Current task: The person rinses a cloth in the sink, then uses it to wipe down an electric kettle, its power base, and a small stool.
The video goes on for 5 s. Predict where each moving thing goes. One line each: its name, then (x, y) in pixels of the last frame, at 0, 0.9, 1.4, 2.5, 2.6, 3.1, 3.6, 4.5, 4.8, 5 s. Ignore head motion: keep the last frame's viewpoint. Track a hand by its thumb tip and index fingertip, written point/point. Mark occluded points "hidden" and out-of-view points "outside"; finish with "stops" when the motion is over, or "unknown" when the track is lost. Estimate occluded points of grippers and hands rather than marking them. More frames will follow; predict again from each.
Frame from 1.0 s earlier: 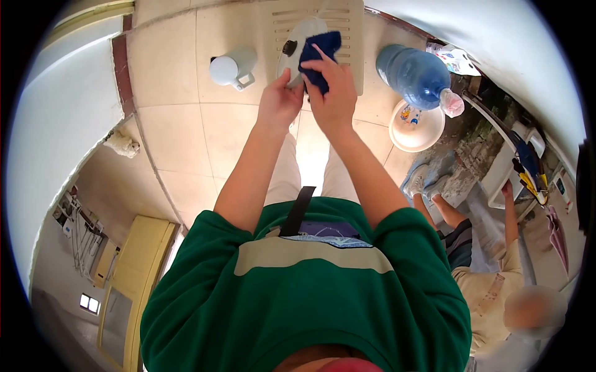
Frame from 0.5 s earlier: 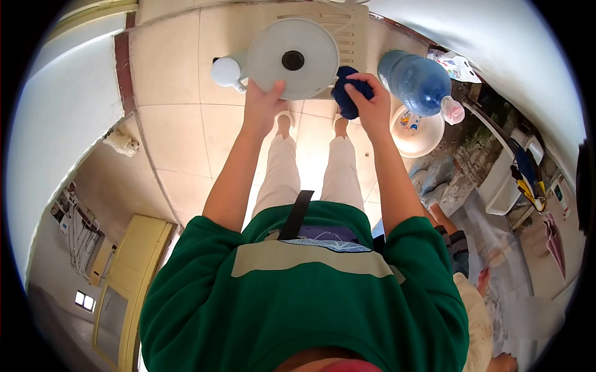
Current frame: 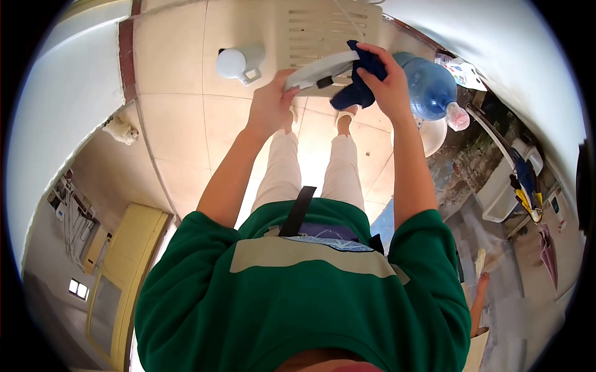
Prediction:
round white kettle power base: (322, 71) (326, 66) (324, 69) (326, 72) (323, 73) (321, 54) (319, 57) (291, 28) (312, 40) (321, 42)
dark blue cloth: (361, 79) (401, 82) (328, 59) (356, 61) (362, 77) (362, 80) (354, 76) (403, 110) (388, 120) (381, 124)
left hand: (297, 88)/(291, 72) (305, 89)/(320, 81) (311, 96)/(326, 91) (305, 93)/(326, 87) (304, 93)/(324, 86) (308, 72)/(321, 67) (313, 80)/(322, 72) (277, 44)/(271, 39) (307, 63)/(300, 55) (316, 66)/(314, 61)
right hand: (358, 70)/(358, 47) (398, 91)/(401, 68) (338, 78)/(319, 64) (370, 70)/(359, 60) (369, 79)/(360, 70) (366, 85)/(362, 70) (358, 90)/(352, 75) (416, 114)/(423, 102) (400, 126)/(406, 114) (393, 129)/(398, 117)

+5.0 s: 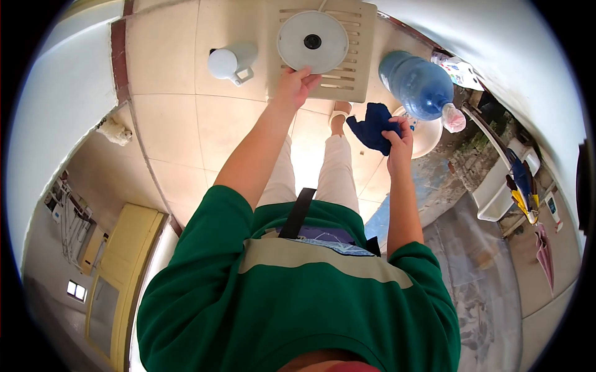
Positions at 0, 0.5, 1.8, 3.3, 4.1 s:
round white kettle power base: (313, 42) (360, 49) (360, 49) (360, 49) hidden
dark blue cloth: (374, 127) (378, 94) (395, 100) (396, 103) (427, 183)
pale electric kettle: (232, 61) (232, 61) (232, 61) (218, 65) (419, 189)
beige slatted plastic stool: (322, 50) (324, 48) (362, 53) (345, 53) (455, 132)
left hand: (308, 67)/(306, 62) (264, 50)/(250, 46) (331, 37)/(310, 30) (221, 106)/(216, 98) (331, 239)/(321, 221)
right hand: (386, 133)/(392, 121) (376, 82)/(385, 75) (389, 88)/(398, 76) (387, 91)/(407, 82) (436, 178)/(439, 166)

